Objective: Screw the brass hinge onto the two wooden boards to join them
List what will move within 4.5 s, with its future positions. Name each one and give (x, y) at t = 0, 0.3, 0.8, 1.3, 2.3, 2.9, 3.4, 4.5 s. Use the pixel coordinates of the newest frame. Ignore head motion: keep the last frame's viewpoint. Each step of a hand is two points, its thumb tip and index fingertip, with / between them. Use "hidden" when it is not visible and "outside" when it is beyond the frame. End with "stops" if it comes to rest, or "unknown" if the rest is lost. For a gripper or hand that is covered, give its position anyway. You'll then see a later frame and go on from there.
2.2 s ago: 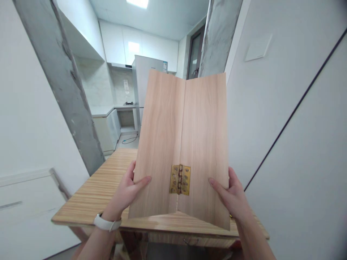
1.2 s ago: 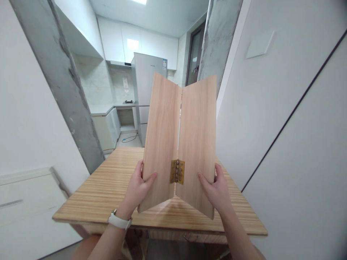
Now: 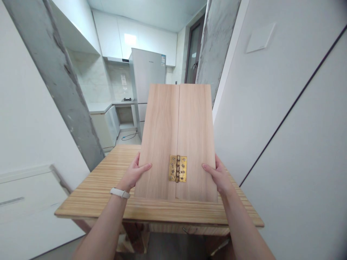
two wooden boards joined by a brass hinge: (178, 139) (178, 140) (179, 133) (179, 141) (175, 166) (174, 170) stops
left hand: (152, 164)/(148, 153) (153, 162)/(149, 152) (165, 164)/(161, 155) (155, 163)/(148, 150) (153, 178)/(147, 165) (153, 182)/(147, 168) (152, 180)/(150, 172) (147, 187)/(145, 177)
right hand: (204, 164)/(206, 152) (202, 162)/(206, 152) (188, 163)/(194, 154) (202, 164)/(207, 154) (198, 179)/(199, 168) (196, 181)/(196, 171) (196, 180)/(199, 174) (220, 188)/(221, 186)

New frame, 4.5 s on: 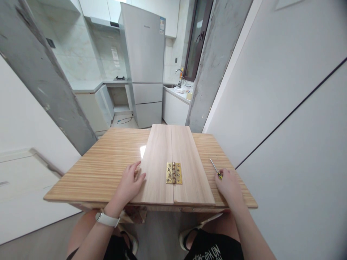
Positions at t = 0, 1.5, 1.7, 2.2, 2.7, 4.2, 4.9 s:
two wooden boards joined by a brass hinge: (172, 157) (186, 158) (194, 160) (207, 161) (208, 160) (174, 158) (166, 156)
yellow and black screwdriver: (219, 173) (208, 176) (218, 177) (233, 177) (236, 180) (236, 180) (186, 172)
left hand: (144, 173)/(141, 163) (164, 180)/(166, 173) (175, 181)/(177, 175) (192, 183)/(192, 175) (189, 175)/(187, 167) (150, 171)/(150, 164) (142, 172)/(141, 165)
right hand: (219, 173)/(220, 171) (206, 180)/(206, 171) (217, 182)/(216, 173) (232, 183)/(231, 174) (243, 173)/(239, 170) (203, 169)/(202, 164) (186, 176)/(191, 174)

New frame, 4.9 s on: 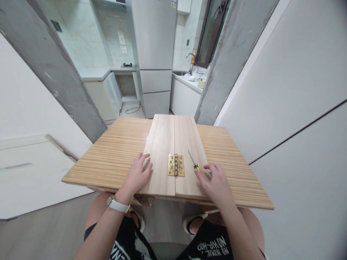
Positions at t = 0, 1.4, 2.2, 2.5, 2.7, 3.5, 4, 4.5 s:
two wooden boards joined by a brass hinge: (175, 149) (175, 141) stops
yellow and black screwdriver: (196, 166) (198, 149) (181, 134) (178, 135) (177, 135) (173, 134) stops
left hand: (151, 163)/(150, 156) (170, 168)/(168, 154) (168, 146)/(171, 145) (167, 147)/(171, 145) (167, 147)/(171, 145) (167, 146)/(171, 145) (165, 147)/(171, 146) (168, 146)/(172, 145)
right hand: (197, 171)/(203, 169) (200, 152)/(200, 150) (183, 119)/(182, 131) (179, 120)/(179, 133) (178, 120)/(178, 133) (170, 121)/(171, 133) (174, 116)/(173, 129) (164, 122)/(173, 130)

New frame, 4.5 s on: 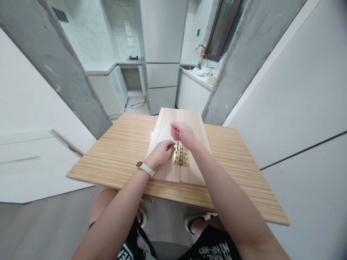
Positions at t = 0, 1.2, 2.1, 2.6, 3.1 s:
left hand: (173, 148)/(178, 146) (182, 141)/(184, 138) (180, 142)/(179, 144) (184, 140)/(184, 137) (181, 141)/(181, 143)
right hand: (171, 122)/(180, 132) (181, 132)/(180, 135) (178, 132)/(179, 136) (183, 135)/(180, 137) (175, 130)/(183, 129)

